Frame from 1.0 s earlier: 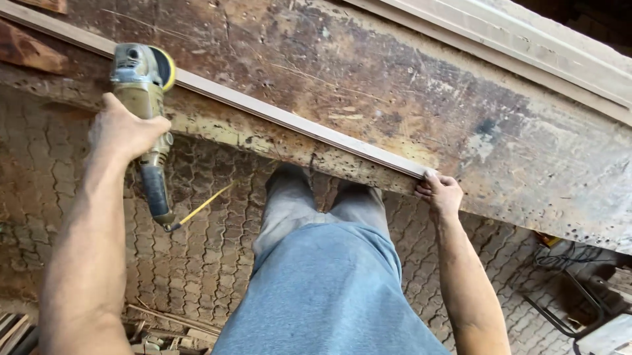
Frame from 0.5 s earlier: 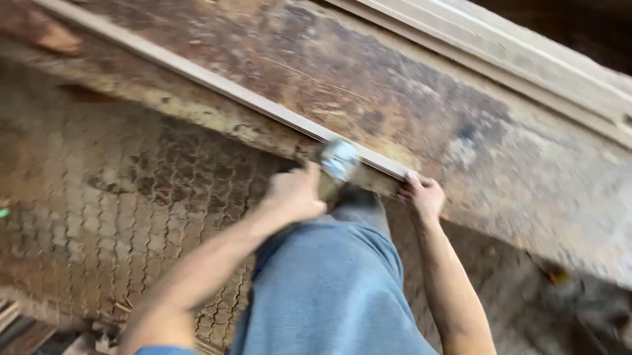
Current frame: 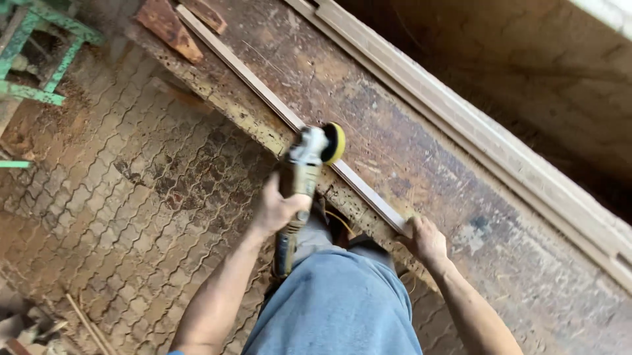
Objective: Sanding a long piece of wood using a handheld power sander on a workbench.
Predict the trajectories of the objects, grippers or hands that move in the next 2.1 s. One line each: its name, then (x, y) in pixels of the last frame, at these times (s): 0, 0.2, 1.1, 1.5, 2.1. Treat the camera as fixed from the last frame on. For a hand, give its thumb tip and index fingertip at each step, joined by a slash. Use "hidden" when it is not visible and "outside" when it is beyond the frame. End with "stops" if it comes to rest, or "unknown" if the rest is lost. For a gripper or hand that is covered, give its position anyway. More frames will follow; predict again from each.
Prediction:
handheld power sander with yellow disc: (301, 177) (201, 199) (140, 97) (123, 5) (232, 102)
long thin wooden strip: (292, 119) (291, 125) (269, 96) (292, 109) (287, 109)
left hand: (305, 204)/(303, 183) (215, 222)/(215, 196) (147, 108)/(138, 101) (127, 20)/(119, 9) (218, 117)/(221, 88)
right hand: (397, 238)/(413, 223) (408, 233)/(417, 228) (374, 181)/(383, 185) (386, 180)/(393, 186) (381, 186)/(389, 191)

